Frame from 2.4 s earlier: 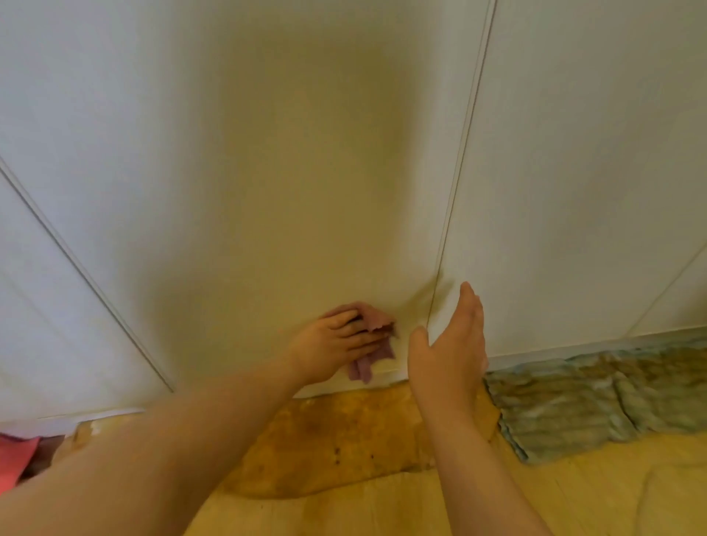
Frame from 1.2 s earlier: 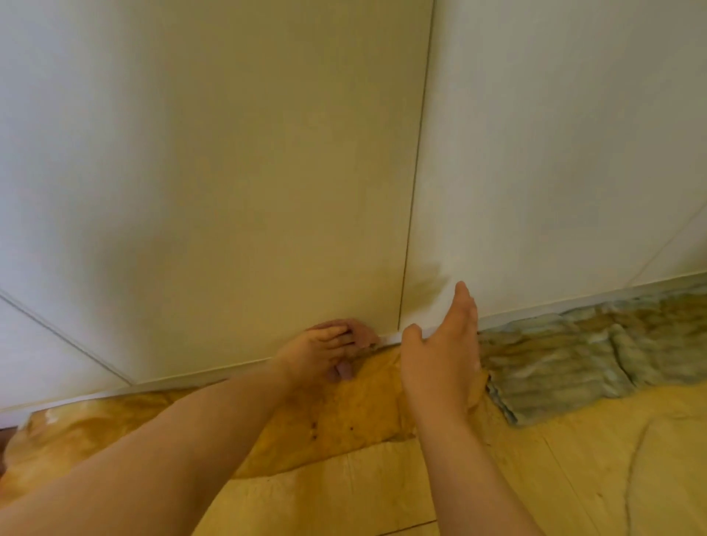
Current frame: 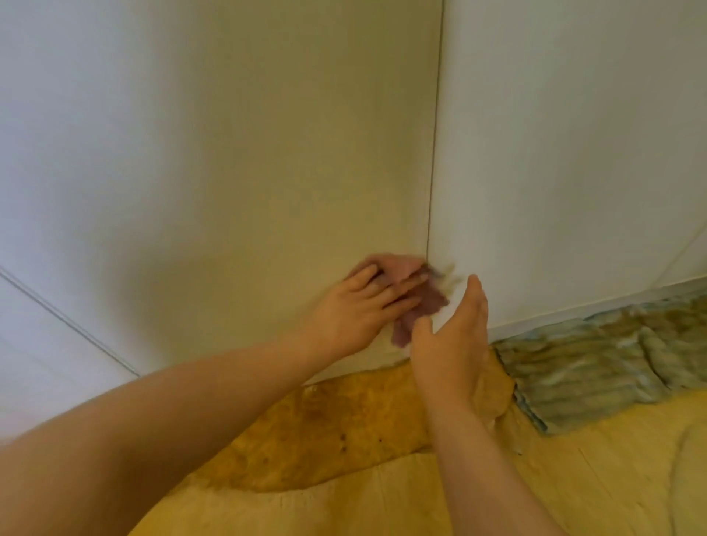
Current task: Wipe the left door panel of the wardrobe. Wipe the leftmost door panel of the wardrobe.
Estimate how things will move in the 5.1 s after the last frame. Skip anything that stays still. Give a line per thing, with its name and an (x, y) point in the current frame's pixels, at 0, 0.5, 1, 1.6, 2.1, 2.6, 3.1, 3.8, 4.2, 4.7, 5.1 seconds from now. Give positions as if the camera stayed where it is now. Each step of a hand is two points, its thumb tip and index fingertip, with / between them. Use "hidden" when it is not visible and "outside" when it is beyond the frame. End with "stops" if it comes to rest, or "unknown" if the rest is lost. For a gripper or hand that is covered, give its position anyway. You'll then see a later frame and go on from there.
pink and grey cleaning cloth: (407, 290) (289, 340) (184, 384) (128, 429) hidden hidden hidden hidden hidden hidden hidden
right hand: (428, 313)/(471, 270) (359, 328)/(386, 275) (268, 372)/(306, 338) (149, 416)/(175, 403) unknown

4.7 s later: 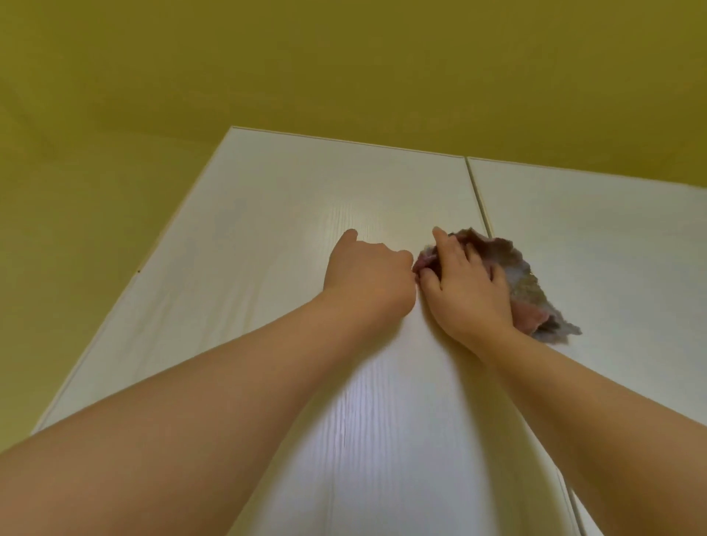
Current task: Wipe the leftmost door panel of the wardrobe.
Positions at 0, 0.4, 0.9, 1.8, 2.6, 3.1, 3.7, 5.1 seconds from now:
pink and grey cleaning cloth: (503, 276) (515, 265) (481, 277) (427, 250) (374, 261) (321, 244) (244, 245) (494, 293)
left hand: (406, 259)/(395, 271) (392, 260)/(388, 278) (392, 264)/(392, 258) (327, 265)/(334, 240) (202, 245)/(211, 208) (168, 273)/(151, 237) (136, 286)/(146, 251) (150, 280)/(137, 258)
right hand: (429, 264)/(432, 227) (456, 259)/(451, 229) (439, 286)/(420, 258) (392, 257)/(378, 241) (313, 277)/(301, 248) (256, 251)/(253, 217) (186, 260)/(180, 238) (433, 278)/(433, 250)

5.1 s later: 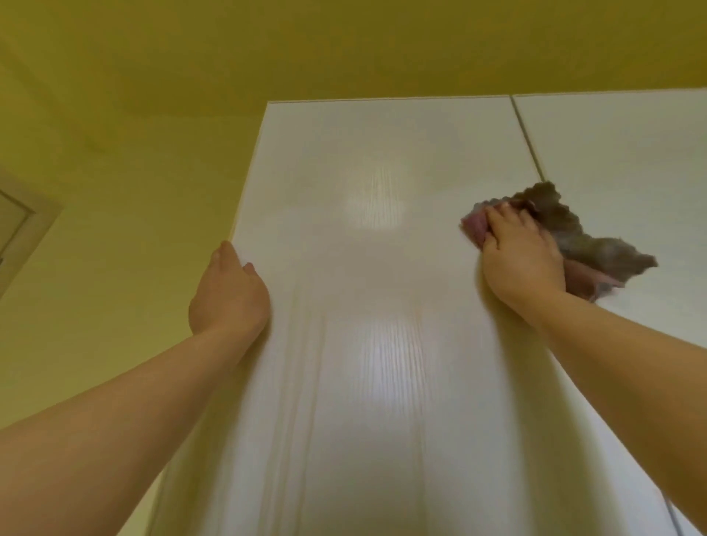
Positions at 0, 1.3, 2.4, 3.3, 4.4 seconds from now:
pink and grey cleaning cloth: (555, 238) (299, 302) (310, 283) (348, 314) (421, 323)
left hand: (239, 261)/(221, 242) (212, 324)/(212, 291) (209, 333)/(212, 305) (207, 333)/(210, 298) (293, 321)/(297, 274)
right hand: (491, 230)/(488, 201) (257, 324)/(234, 322) (272, 299)/(242, 274) (314, 335)/(287, 314) (360, 346)/(341, 308)

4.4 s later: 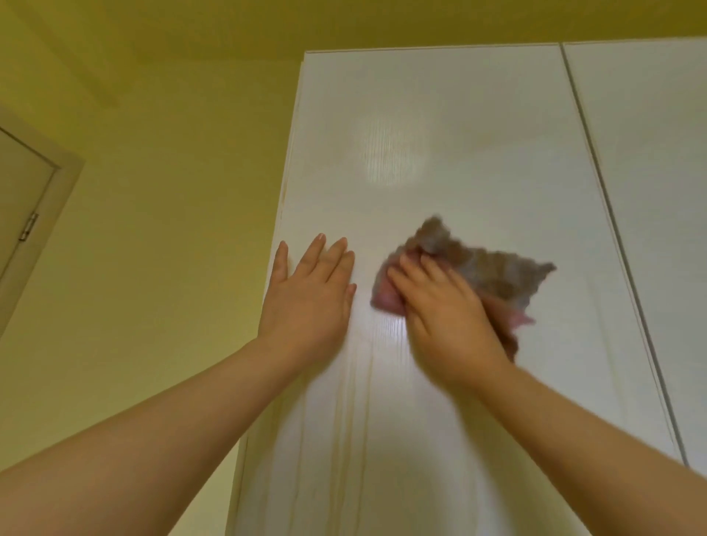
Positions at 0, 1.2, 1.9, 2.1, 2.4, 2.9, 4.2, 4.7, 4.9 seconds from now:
pink and grey cleaning cloth: (466, 276) (596, 316) (630, 287) (628, 248) (601, 300) (634, 318) (693, 379) (688, 468) outside
left hand: (352, 272)/(351, 231) (489, 251)/(475, 223) (482, 251)/(476, 220) (484, 257)/(476, 221) (483, 267)/(471, 222) (492, 283)/(481, 229) (518, 369)/(508, 330) (554, 393)/(541, 350) (555, 388)/(541, 345)
right hand: (411, 296)/(390, 262) (513, 323)/(504, 282) (546, 286)/(541, 241) (559, 247)/(559, 207) (547, 307)/(531, 255) (552, 310)/(552, 264) (669, 399)/(618, 370) outside/(633, 508) (664, 467)/(604, 449)

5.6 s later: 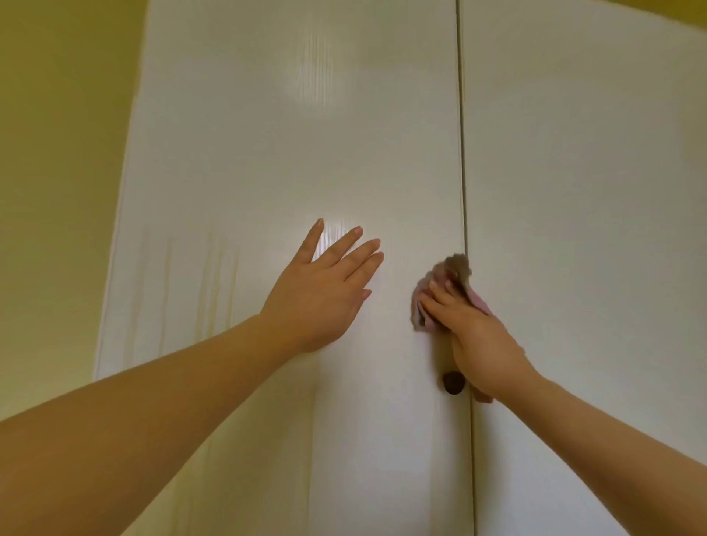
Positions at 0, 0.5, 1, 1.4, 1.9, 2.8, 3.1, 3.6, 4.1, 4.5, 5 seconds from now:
pink and grey cleaning cloth: (451, 296) (374, 278) (360, 222) (358, 224) (290, 272) (239, 218) (205, 217) (177, 282) (216, 251) (200, 291) (242, 318)
left hand: (359, 286)/(361, 256) (260, 283)/(260, 245) (284, 317)/(263, 237) (271, 300)/(265, 235) (135, 302)/(102, 225) (111, 323)/(94, 252) (105, 326)/(99, 255) (98, 343)/(104, 273) (95, 351)/(88, 283) (94, 352)/(91, 283) (76, 343)/(98, 281)
right hand: (451, 314)/(424, 273) (349, 287)/(313, 257) (336, 234)/(306, 203) (328, 238)/(301, 207) (244, 295)/(216, 272) (175, 238)/(164, 227) (156, 230)/(128, 214) (124, 309)/(94, 304) (164, 279)/(133, 257) (146, 325)/(101, 302) (255, 299)/(241, 279)

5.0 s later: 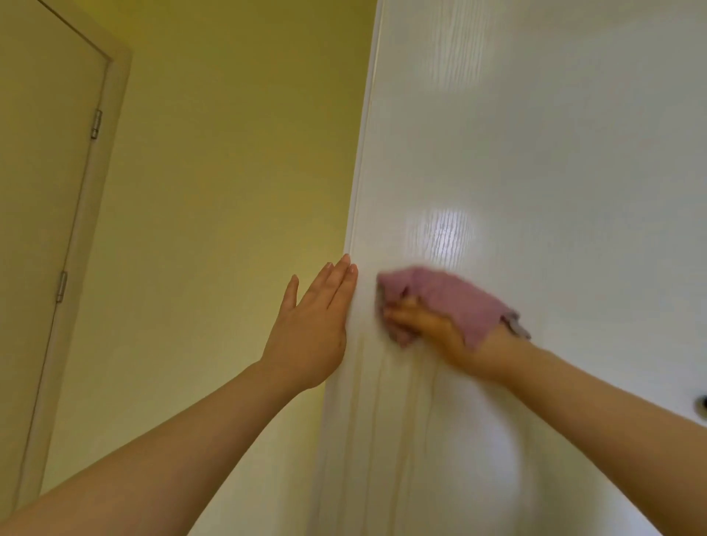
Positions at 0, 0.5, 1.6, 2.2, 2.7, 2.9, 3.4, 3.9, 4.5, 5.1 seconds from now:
pink and grey cleaning cloth: (444, 301) (537, 255) (461, 292) (413, 342) (440, 346) (438, 353) (498, 320) (506, 383) (606, 303) (615, 431)
left hand: (337, 306)/(349, 257) (341, 321)/(359, 284) (325, 367)/(335, 305) (313, 429)/(335, 351) (320, 440)/(334, 360) (320, 441)/(334, 361) (317, 407)/(328, 343) (407, 381)/(415, 334) (455, 367)/(426, 331) (483, 385)/(462, 337)
right hand: (460, 284)/(442, 263) (483, 281)/(452, 260) (416, 324)/(388, 285) (385, 369)/(360, 349) (394, 381)/(368, 357) (398, 373)/(386, 362) (450, 350)/(418, 318) (474, 412)/(442, 377) (565, 313)/(535, 274) (575, 449)/(538, 388)

